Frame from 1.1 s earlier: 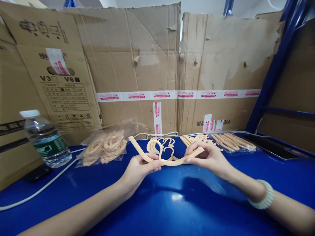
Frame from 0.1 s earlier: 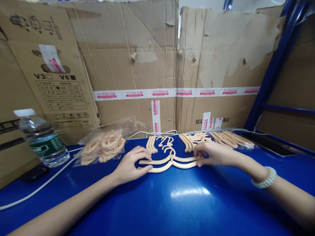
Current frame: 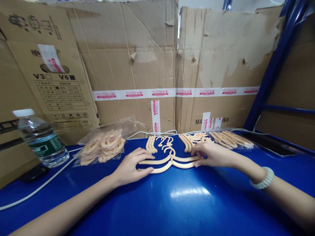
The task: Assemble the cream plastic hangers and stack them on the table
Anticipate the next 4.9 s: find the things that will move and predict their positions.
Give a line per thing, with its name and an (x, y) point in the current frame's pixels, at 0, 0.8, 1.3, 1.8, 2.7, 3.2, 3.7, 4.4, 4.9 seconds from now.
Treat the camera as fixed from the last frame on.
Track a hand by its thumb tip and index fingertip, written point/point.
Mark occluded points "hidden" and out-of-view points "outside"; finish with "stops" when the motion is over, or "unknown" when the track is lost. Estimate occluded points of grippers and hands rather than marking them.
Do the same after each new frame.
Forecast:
left hand: (152, 167)/(156, 160) (143, 158)/(147, 161) (140, 156)/(145, 159) (143, 157)/(147, 159) (141, 154)/(146, 156) (143, 151)/(142, 155) (145, 154)/(144, 163) (150, 166)/(154, 166) (142, 153)/(140, 161)
right hand: (196, 165)/(194, 159) (192, 158)/(191, 155) (195, 154)/(196, 156) (199, 154)/(199, 156) (198, 155)/(198, 156) (197, 155)/(198, 156) (197, 160)/(195, 158) (195, 162)/(194, 160) (197, 152)/(199, 154)

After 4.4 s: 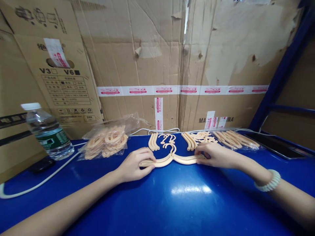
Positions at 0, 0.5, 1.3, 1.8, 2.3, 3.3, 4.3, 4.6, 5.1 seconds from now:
cream hanger arm: (150, 143) (150, 143) (150, 143) (150, 143) (150, 143) (150, 143) (146, 142) (143, 133) (170, 152)
cream hanger hook: (164, 138) (164, 138) (164, 138) (164, 138) (164, 138) (164, 138) (162, 127) (181, 134) (181, 152)
left hand: (153, 163)/(156, 163) (144, 150)/(142, 158) (142, 155)/(138, 162) (143, 152)/(146, 155) (144, 149)/(147, 150) (145, 145)/(147, 149) (143, 151)/(148, 154) (144, 142)/(149, 141) (167, 163)/(163, 151)
right hand: (197, 161)/(196, 159) (200, 151)/(201, 152) (211, 155)/(213, 158) (210, 155)/(212, 158) (211, 155)/(212, 158) (192, 137)/(191, 139) (161, 129)/(161, 129) (184, 127)/(183, 129) (187, 154)/(183, 154)

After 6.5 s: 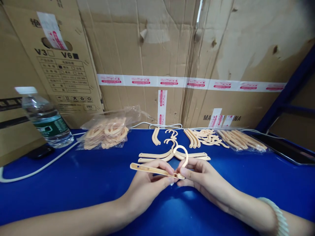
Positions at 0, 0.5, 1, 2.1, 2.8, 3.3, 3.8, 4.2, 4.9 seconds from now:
cream hanger arm: (154, 170) (155, 169) (155, 164) (153, 160) (153, 159) (153, 158) (155, 159) (155, 159) (143, 145)
cream hanger hook: (183, 157) (183, 159) (186, 160) (174, 151) (174, 154) (173, 160) (175, 159) (174, 156) (164, 136)
cream hanger arm: (190, 138) (190, 138) (190, 138) (192, 137) (195, 136) (192, 155) (193, 156) (194, 158) (196, 152)
left hand: (177, 177)/(173, 176) (178, 182)/(172, 179) (177, 178)/(169, 170) (177, 173)/(169, 167) (177, 173)/(166, 164) (178, 176)/(166, 163) (179, 177)/(165, 166) (176, 175)/(164, 165) (165, 153)/(155, 150)
right hand: (179, 171)/(178, 172) (178, 173)/(180, 176) (174, 174)/(179, 176) (191, 139)/(188, 141) (192, 155)/(190, 140) (181, 171)/(178, 155) (180, 175)/(180, 165) (179, 175)/(181, 172) (194, 155)/(195, 148)

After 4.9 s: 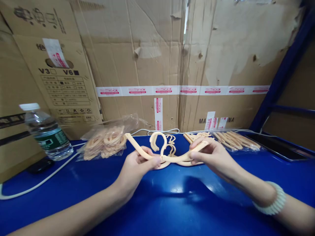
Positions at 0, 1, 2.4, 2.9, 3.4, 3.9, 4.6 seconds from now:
cream hanger arm: (142, 152) (156, 173) (158, 167) stops
cream hanger hook: (160, 142) (172, 152) (172, 150) stops
cream hanger arm: (190, 155) (189, 171) (189, 165) stops
left hand: (162, 158)/(153, 156) (150, 172)/(145, 172) (150, 168)/(153, 167) (158, 191)/(161, 197) (162, 188)/(167, 194) (163, 187)/(162, 195) (159, 179)/(168, 182)
right hand: (189, 158)/(190, 152) (204, 168)/(205, 167) (206, 161)/(205, 162) (191, 187)/(194, 189) (184, 190)/(189, 191) stops

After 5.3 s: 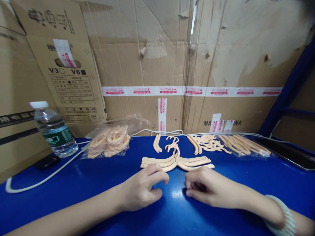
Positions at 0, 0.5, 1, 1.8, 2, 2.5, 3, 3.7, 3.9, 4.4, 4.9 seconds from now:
cream hanger hook: (174, 138) (174, 138) (174, 138) (174, 138) (174, 138) (174, 138) (174, 138) (174, 138) (174, 138) (174, 138) (182, 133)
left hand: (155, 185)/(166, 187) (161, 182)/(170, 188) (159, 182)/(164, 191) (157, 196)/(160, 202) (157, 195)/(159, 201) (159, 192)/(163, 199) (160, 187)/(162, 197) (153, 145)/(153, 147) (151, 142)/(153, 144) (151, 147)/(158, 149) (152, 149)/(159, 151)
right hand: (188, 194)/(192, 196) (188, 194)/(191, 196) (189, 195)/(192, 197) (188, 195)/(192, 197) (188, 194)/(192, 196) (188, 195)/(192, 196) (188, 195)/(192, 197) (183, 139)/(180, 140) (179, 144)/(172, 140) (176, 147)/(174, 144) (186, 135)/(184, 132)

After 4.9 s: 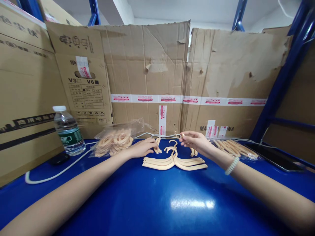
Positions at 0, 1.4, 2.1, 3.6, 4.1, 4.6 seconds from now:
cream hanger arm: (155, 146) (158, 165) (159, 171) (161, 162) (160, 163) (158, 161)
cream hanger hook: (178, 135) (179, 153) (177, 155) (174, 153) (173, 154) (169, 155)
cream hanger arm: (192, 151) (192, 151) (192, 151) (192, 151) (189, 144) (173, 152)
left hand: (152, 150)/(159, 152) (174, 174)/(167, 172) (175, 178)/(168, 178) (178, 174)/(167, 165) stops
right hand: (182, 137)/(181, 135) (179, 168)/(178, 169) (178, 171)/(181, 174) (191, 149)/(188, 149) (191, 145)/(188, 147) (188, 153)/(186, 153)

